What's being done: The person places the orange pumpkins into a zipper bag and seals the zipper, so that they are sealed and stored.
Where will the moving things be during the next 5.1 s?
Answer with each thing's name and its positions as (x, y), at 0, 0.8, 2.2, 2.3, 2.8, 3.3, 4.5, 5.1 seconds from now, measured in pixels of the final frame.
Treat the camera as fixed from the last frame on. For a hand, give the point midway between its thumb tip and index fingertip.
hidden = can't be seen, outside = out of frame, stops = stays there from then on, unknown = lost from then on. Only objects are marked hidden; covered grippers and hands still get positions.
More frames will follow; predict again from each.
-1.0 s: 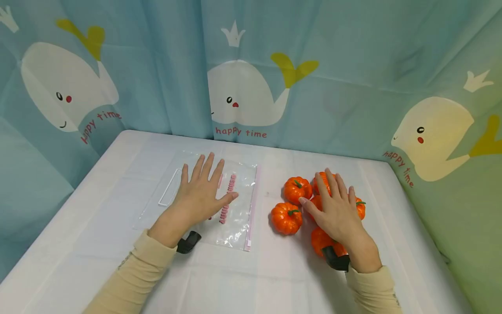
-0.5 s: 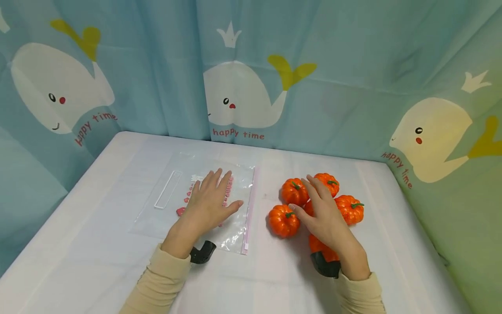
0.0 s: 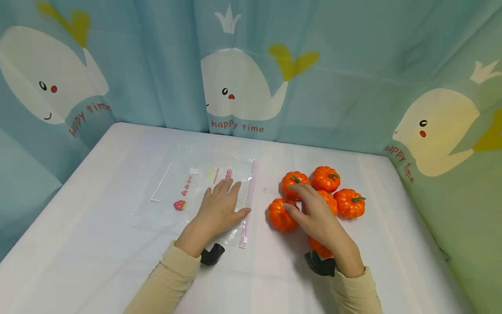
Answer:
clear zipper bag: (196, 193) (195, 200) (192, 200) (192, 200) (192, 199) (194, 204) (196, 201) (194, 198)
small orange pumpkin: (282, 215) (283, 214) (269, 200) (268, 199) (262, 200) (261, 197) (256, 194) (252, 195)
left hand: (243, 197) (243, 213) (242, 208) (242, 208) (240, 209) (245, 205) (248, 201) (241, 204)
right hand: (286, 199) (279, 212) (267, 202) (265, 200) (259, 202) (260, 199) (260, 197) (258, 212)

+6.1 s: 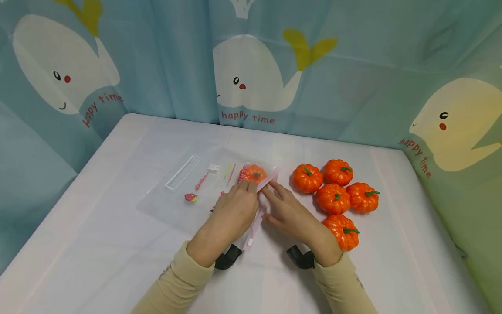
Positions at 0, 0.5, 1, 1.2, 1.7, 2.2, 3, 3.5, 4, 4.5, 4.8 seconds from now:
small orange pumpkin: (307, 179) (307, 179) (306, 178) (306, 179) (304, 180) (301, 183) (299, 189) (298, 189) (296, 189) (289, 189) (280, 194)
right hand: (262, 202) (264, 200) (293, 187) (303, 179) (305, 182) (300, 186) (294, 192) (292, 189) (290, 190) (280, 194) (272, 200)

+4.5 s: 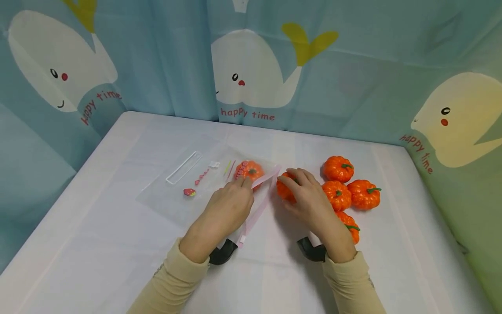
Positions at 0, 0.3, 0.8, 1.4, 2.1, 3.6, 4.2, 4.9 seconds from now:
small orange pumpkin: (289, 187) (280, 191) (270, 198) (267, 197) (266, 196) (259, 186) (257, 184) (253, 178)
left hand: (246, 196) (247, 192) (248, 194) (249, 193) (248, 191) (251, 191) (252, 189) (254, 189)
right hand: (281, 191) (272, 198) (264, 204) (268, 202) (266, 205) (260, 213) (262, 215) (260, 210)

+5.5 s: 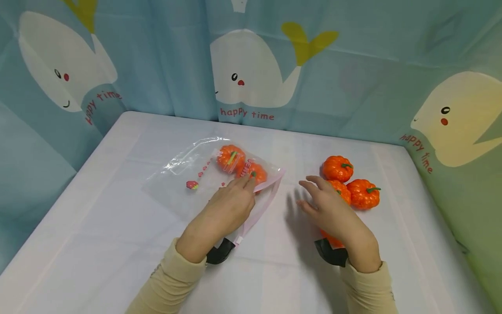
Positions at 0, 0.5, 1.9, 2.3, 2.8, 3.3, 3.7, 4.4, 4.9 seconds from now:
small orange pumpkin: (336, 194) (333, 196) (317, 195) (316, 195) (315, 196) (315, 196) (308, 197) (300, 197) (296, 198)
right hand: (300, 194) (322, 190) (312, 193) (313, 194) (311, 194) (312, 194) (305, 196) (295, 198) (291, 199)

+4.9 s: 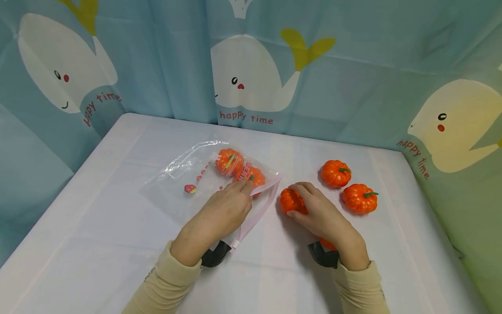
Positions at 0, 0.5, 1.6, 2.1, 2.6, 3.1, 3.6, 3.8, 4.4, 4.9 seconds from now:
small orange pumpkin: (294, 201) (288, 200) (269, 201) (268, 203) (266, 200) (263, 201) (264, 200) (260, 194) (258, 189) (254, 187)
right hand: (289, 202) (283, 201) (268, 206) (268, 208) (268, 202) (267, 211) (262, 218) (258, 214) stops

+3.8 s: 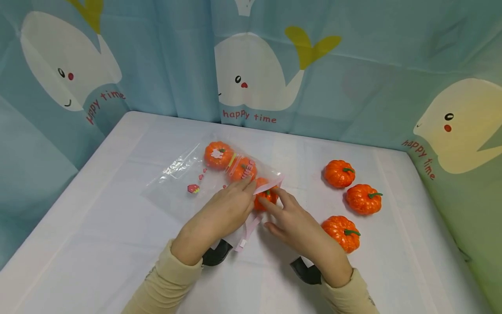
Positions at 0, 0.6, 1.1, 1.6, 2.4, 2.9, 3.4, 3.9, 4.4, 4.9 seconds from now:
small orange pumpkin: (264, 194) (261, 189) (258, 186) (257, 185) (259, 177) stops
small orange pumpkin: (340, 235) (340, 235) (340, 235) (340, 235) (340, 235) (338, 237) (336, 239) (323, 211) (318, 206) (310, 204)
left hand: (254, 193) (253, 193) (255, 193) (256, 193) (255, 191) (254, 194) (254, 193) (254, 192) (258, 194) (247, 205)
right hand: (261, 214) (260, 218) (260, 217) (260, 217) (273, 213) (300, 211) (315, 220) (308, 204) stops

